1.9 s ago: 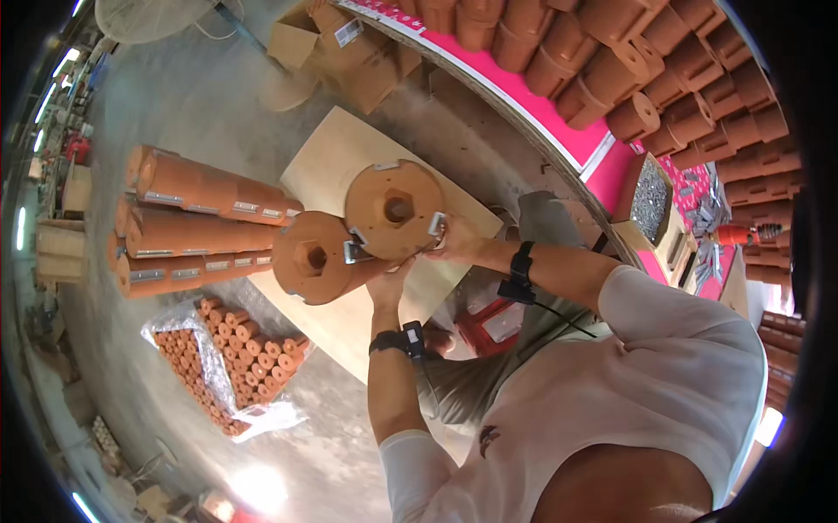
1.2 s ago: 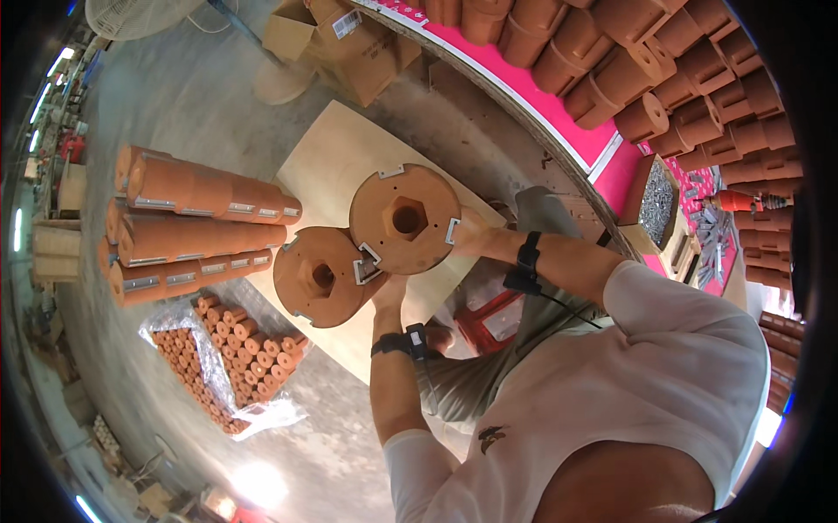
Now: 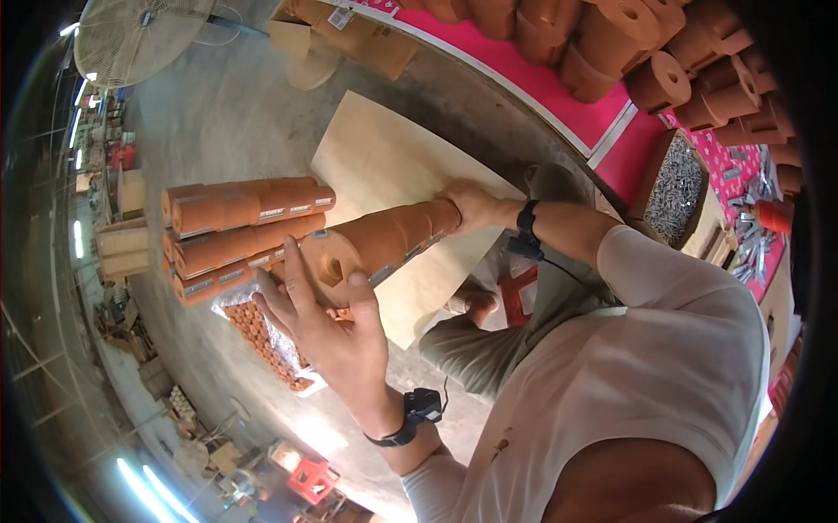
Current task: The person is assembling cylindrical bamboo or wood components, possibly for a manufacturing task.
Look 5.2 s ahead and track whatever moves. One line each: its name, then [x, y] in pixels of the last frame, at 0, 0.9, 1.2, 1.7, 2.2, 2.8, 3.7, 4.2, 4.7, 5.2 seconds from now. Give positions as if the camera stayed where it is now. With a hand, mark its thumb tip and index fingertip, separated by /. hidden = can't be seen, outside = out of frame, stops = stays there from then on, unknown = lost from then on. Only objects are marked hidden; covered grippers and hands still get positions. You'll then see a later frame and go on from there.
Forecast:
pair of stacked brown cylinder columns: [380, 245] [386, 257] [380, 263] [381, 270] [383, 273] [373, 277] [354, 277] [286, 215] [283, 186] [312, 180]
left hand: [361, 268]/[283, 245] [372, 298]/[295, 257] [371, 304]/[292, 256] [366, 313]/[286, 264] [375, 321]/[271, 278] [381, 337]/[272, 277] [351, 336]/[263, 259] [296, 273]/[221, 210] [244, 216]/[201, 160] [224, 177]/[199, 151]
right hand: [452, 233]/[437, 204] [447, 256]/[443, 222] [446, 261]/[441, 226] [447, 265]/[441, 231] [453, 265]/[436, 222] [437, 268]/[433, 221] [420, 265]/[426, 221] unknown

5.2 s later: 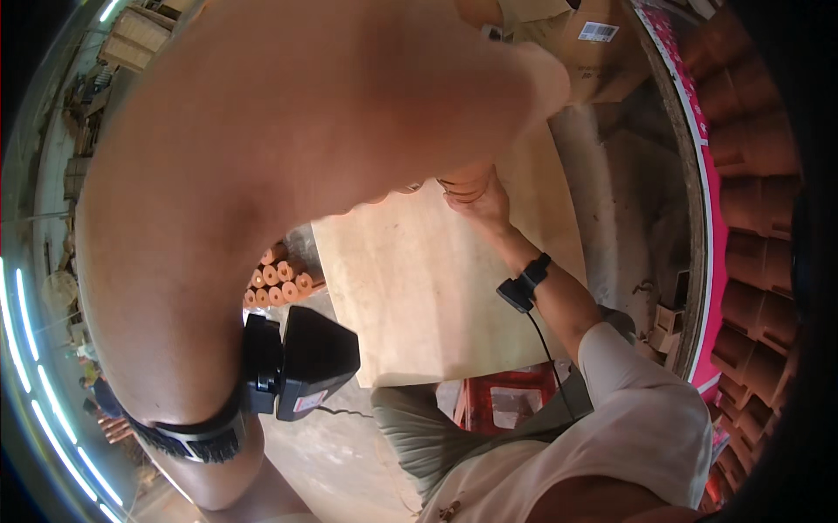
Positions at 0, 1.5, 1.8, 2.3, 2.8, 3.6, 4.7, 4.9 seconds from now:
pair of stacked brown cylinder columns: [461, 170] [417, 106] [415, 107] [426, 106] [417, 100] [405, 91] [471, 177] [471, 177]
left hand: [509, 83]/outside [478, 20]/outside [482, 18]/outside outside outside [409, 33]/outside [517, 452]/[537, 427] [517, 475]/[530, 455]
right hand: [449, 197]/[470, 156] [427, 181]/[447, 125] [454, 164]/[465, 122] [469, 105]/[443, 96] [454, 107]/[438, 91] [477, 57]/[457, 41] [642, 509]/[661, 512] unknown

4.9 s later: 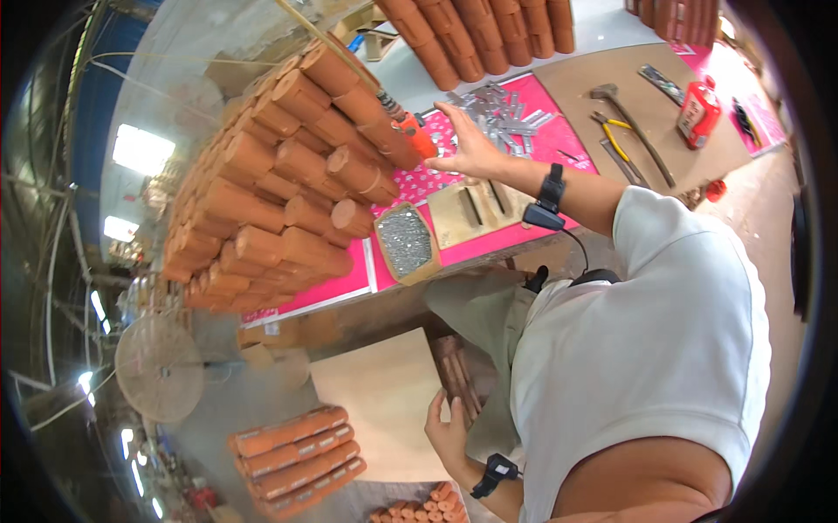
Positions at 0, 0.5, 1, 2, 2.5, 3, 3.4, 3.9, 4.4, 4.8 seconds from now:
orange electric screwdriver: [416, 137] [427, 156] [509, 182] [544, 156] [546, 154] [532, 165] [535, 164] stops
short brown cylinder: hidden hidden hidden hidden hidden [328, 36] [328, 36] [347, 43] [466, 163] [481, 191]
left hand: [456, 400]/[442, 391] [443, 388]/[427, 382] [394, 325]/[376, 317] [437, 311]/[430, 301] [432, 303]/[424, 294] [377, 208]/[363, 197] [327, 93]/[294, 70] [349, 85]/[319, 72] [466, 192]/[458, 180] [484, 237]/[483, 229]
right hand: [432, 161]/[440, 106] [420, 184]/[416, 168] [500, 217]/[496, 198] [525, 172]/[536, 164] [527, 176]/[540, 167] [520, 188]/[506, 169] [523, 187]/[519, 171] [522, 183]/[522, 169] stops

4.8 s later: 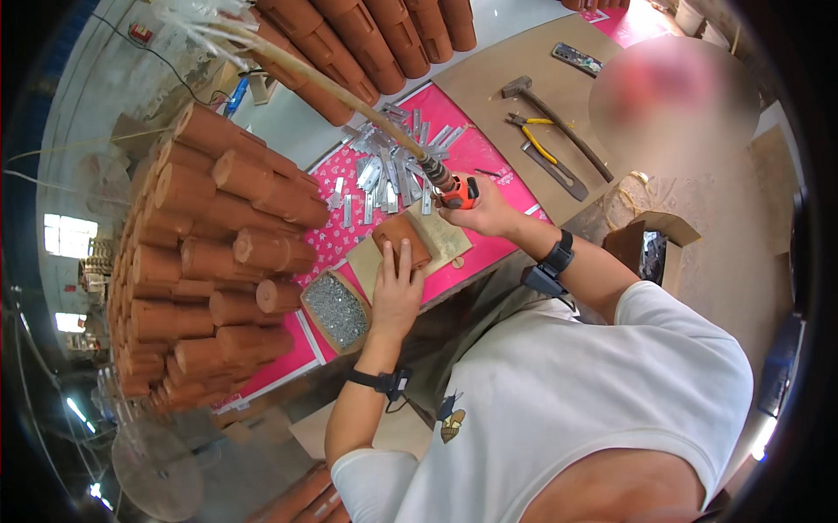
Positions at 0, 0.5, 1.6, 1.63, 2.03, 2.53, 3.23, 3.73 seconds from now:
small metal plate: hidden hidden hidden hidden hidden [378, 172] [377, 224] [380, 226]
left hand: [416, 280]/[413, 271] [420, 270]/[377, 214] [412, 228]/[370, 238] [412, 228]/[369, 240] [396, 219]/[363, 231] [396, 182]/[380, 169] [374, 222]/[361, 203] [379, 219]/[369, 201]

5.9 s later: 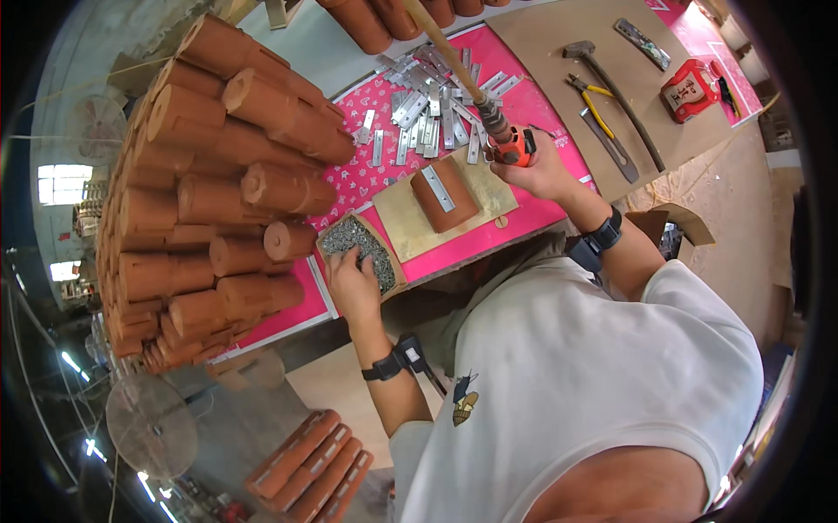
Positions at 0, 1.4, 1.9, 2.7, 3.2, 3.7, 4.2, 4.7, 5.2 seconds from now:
orange electric screwdriver: [512, 146] [443, 149] [443, 149] [413, 136] [414, 143] [419, 150] [420, 144] [422, 149] [419, 155]
left hand: [364, 255]/[354, 247] [453, 227]/[449, 220] [455, 228]/[450, 221] [446, 194]/[437, 188] [452, 196]/[440, 188] [471, 209]/[438, 186] [450, 199]/[443, 192] [477, 212]/[423, 184] [444, 220]/[403, 196]
right hand: [497, 172]/[497, 154] [389, 190]/[394, 174] [392, 186]/[397, 176] [380, 173]/[382, 161] [386, 180]/[384, 168] [388, 186]/[387, 169] [388, 182]/[385, 167] [390, 187]/[390, 170] [388, 191]/[389, 172]

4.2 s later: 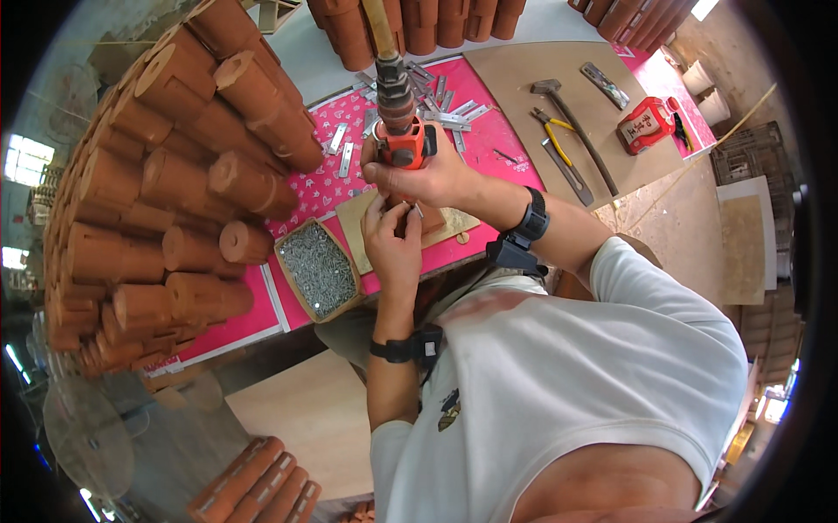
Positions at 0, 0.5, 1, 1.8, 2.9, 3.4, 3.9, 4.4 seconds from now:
orange electric screwdriver: [405, 145] [404, 151] [403, 154] [440, 135] [408, 110] [405, 113] [387, 118] [382, 128]
small screw: hidden hidden hidden [312, 257] [406, 209] [405, 200] hidden hidden
left hand: [415, 213]/[408, 206] [440, 228]/[390, 196] [408, 233]/[369, 205] [319, 255]/[313, 250] [408, 217]/[405, 212] [412, 207]/[405, 204] [403, 192]/[396, 187] [435, 213]/[377, 180]
right hand: [369, 178]/[366, 165] [369, 184]/[369, 169] [368, 186]/[370, 169] [405, 163]/[410, 154] [361, 138]/[364, 132] [363, 140]/[365, 131] [354, 144]/[360, 137] [351, 154]/[353, 147]

